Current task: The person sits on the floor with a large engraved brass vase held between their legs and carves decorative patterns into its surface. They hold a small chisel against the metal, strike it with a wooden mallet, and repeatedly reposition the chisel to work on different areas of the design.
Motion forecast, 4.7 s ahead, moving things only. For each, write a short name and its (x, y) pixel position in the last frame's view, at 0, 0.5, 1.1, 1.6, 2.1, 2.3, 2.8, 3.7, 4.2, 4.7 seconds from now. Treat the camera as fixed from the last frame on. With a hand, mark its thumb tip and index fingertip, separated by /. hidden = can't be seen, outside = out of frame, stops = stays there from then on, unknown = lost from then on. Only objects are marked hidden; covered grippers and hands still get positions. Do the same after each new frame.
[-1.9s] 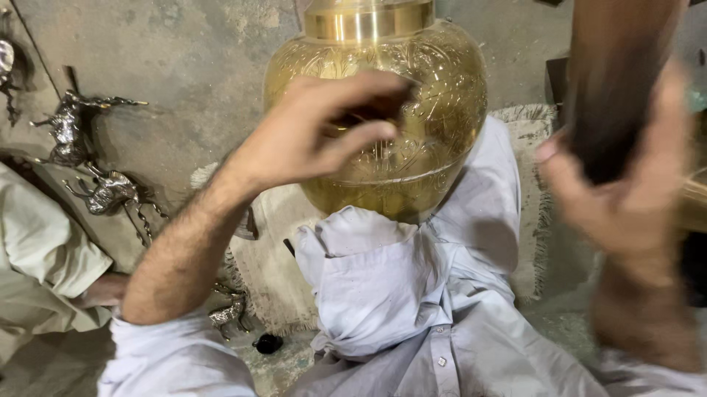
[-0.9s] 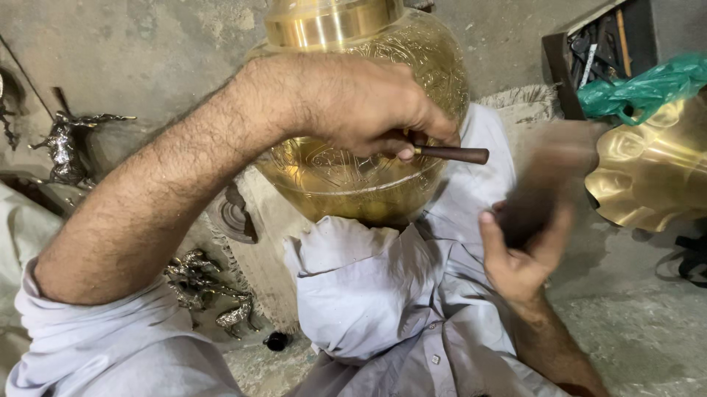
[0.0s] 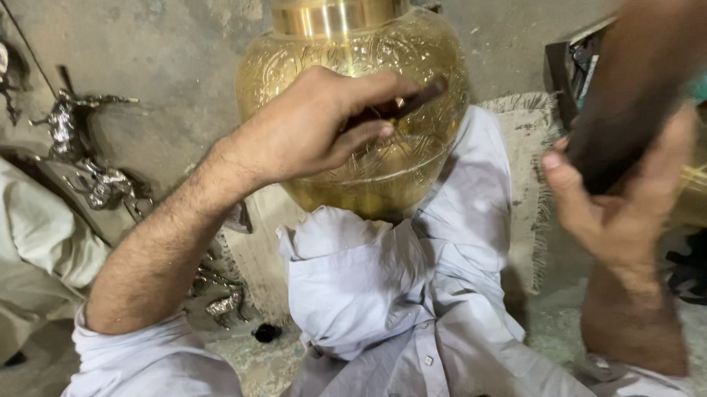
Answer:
small dark metal chisel: (418, 100) (331, 115) (326, 120) (368, 97) (374, 70) (213, 67) (254, 133) (452, 131) (451, 134) (438, 118)
flat wooden mallet: (630, 99) (452, 76) (301, 53) (457, 54) (537, 55) (575, 87) (549, 186) (480, 147) (509, 151) (570, 121)
left hand: (397, 132)/(423, 85) (351, 132)/(331, 114) (349, 137)/(335, 117) (371, 131)/(360, 94) (370, 106)/(368, 63) (257, 91)/(232, 65) (280, 157)/(259, 125) (426, 138)/(454, 123) (429, 138)/(453, 127) (419, 141)/(438, 110)
right hand: (537, 159)/(606, 83) (534, 108)/(485, 46) (358, 24)/(331, 34) unknown

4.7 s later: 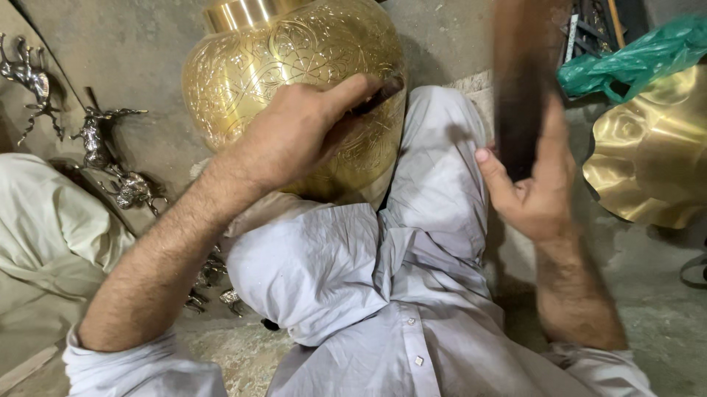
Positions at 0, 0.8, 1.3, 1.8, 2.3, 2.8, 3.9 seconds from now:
small dark metal chisel: (376, 98) (309, 103) (411, 69) (417, 110) (415, 118) (413, 79) (371, 51)
flat wooden mallet: (521, 88) (496, 59) (434, 148) (486, 133) (486, 151) (532, 93) outside
left hand: (361, 123)/(373, 90) (325, 113)/(321, 83) (379, 89)/(400, 77) (379, 127)/(416, 117) (379, 131)/(418, 124) (380, 101)/(416, 76) (368, 84)/(360, 49)
right hand: (481, 153)/(531, 92) (531, 129)/(566, 51) (422, 186)/(451, 133) (432, 169)/(486, 122) (430, 180)/(500, 140) (470, 151)/(523, 96) (503, 68)/outside

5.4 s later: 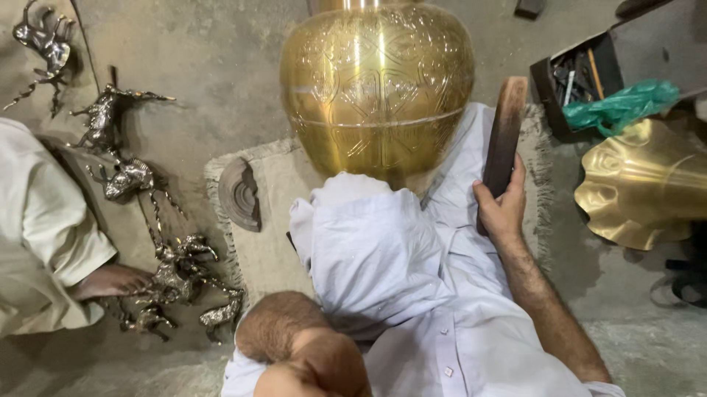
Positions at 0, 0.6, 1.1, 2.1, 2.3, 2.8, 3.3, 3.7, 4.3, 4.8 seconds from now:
small dark metal chisel: hidden (277, 140) (304, 118) (387, 56) (390, 61) (395, 66) (395, 67) (391, 62) (380, 59) (374, 57)
flat wooden mallet: (503, 149) (502, 150) (515, 146) (495, 108) (493, 89) (503, 26) (481, 43) (483, 30) outside outside
left hand: (348, 376)/(341, 366) (294, 145)/(286, 133) (310, 124)/(302, 106) (377, 87)/(388, 36) (381, 91)/(399, 39) (383, 95)/(399, 50) (383, 93)/(402, 51) (381, 94)/(395, 47) (375, 92)/(380, 41) (373, 89)/(372, 44)
right hand: (470, 171)/(516, 131) (465, 162)/(514, 117) (485, 154)/(522, 115) (497, 159)/(519, 99) (516, 138)/(530, 71) (526, 95)/(526, 4) (523, 87)/(527, 2) (520, 84)/outside (516, 58)/outside (522, 32)/outside

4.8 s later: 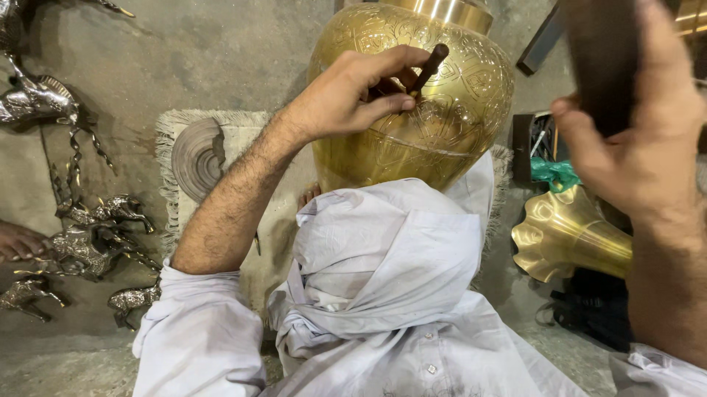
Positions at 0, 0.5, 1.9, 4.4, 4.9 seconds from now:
small dark metal chisel: (426, 73) (418, 71) (390, 73) (356, 122) (346, 132)
flat wooden mallet: (604, 61) (503, 46) (527, 1) (318, 123) (298, 142)
left hand: (411, 103)/(431, 60) (409, 101)/(420, 53) (397, 99)/(388, 61) (384, 126)/(358, 119) (380, 130)/(348, 120)
right hand: (571, 106)/(627, 31) (565, 94)/(573, 20) (538, 33)/outside (393, 86)/(299, 70) (369, 107)/(283, 81)

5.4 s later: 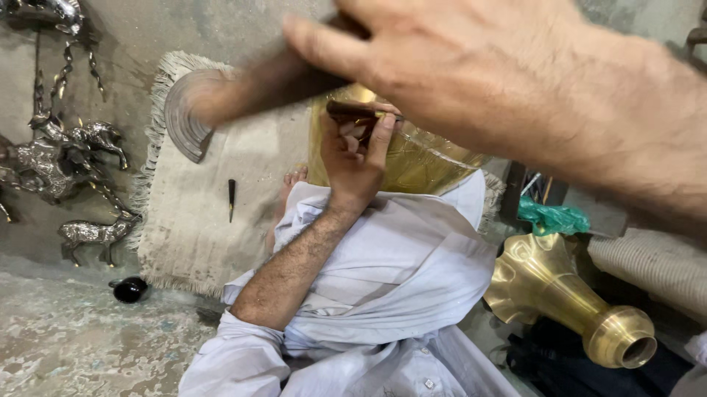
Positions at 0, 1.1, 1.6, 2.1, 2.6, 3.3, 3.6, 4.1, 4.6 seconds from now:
small dark metal chisel: (359, 109) (390, 88) (406, 85) (422, 92) (429, 97) (426, 110) (418, 106) (331, 74) (353, 107)
flat wooden mallet: (282, 77) hidden (481, 36) (499, 40) (503, 43) (484, 76) (496, 49) (646, 67) (463, 54)
left hand: (386, 120)/(366, 104) (399, 111)/(395, 84) (405, 107)/(405, 83) (411, 117)/(422, 84) (410, 122)/(427, 88) (411, 128)/(429, 97) (409, 130)/(418, 99) (352, 91)/(337, 62) (371, 116)/(354, 98)

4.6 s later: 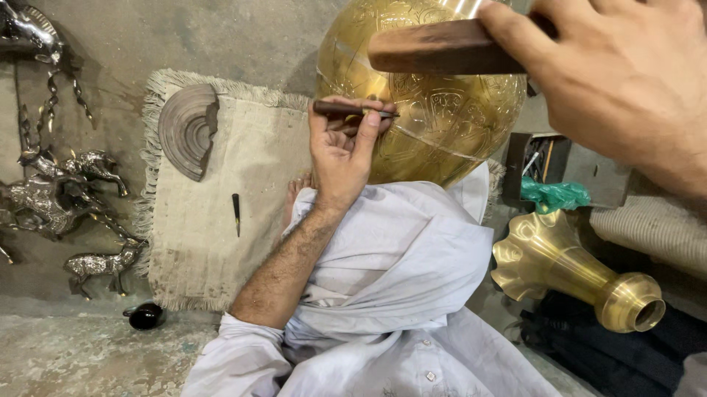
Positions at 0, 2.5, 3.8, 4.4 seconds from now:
small dark metal chisel: (353, 110) (365, 103) (377, 100) (381, 93)
flat wooden mallet: (464, 49) (322, 19) (353, 52) (364, 22)
left hand: (372, 117)/(354, 101) (379, 114)/(364, 96) (386, 116)/(375, 100) (392, 110)/(381, 95)
right hand: (542, 50)/(498, 9) (485, 37)/outside (429, 26)/outside (501, 28)/(458, 8)

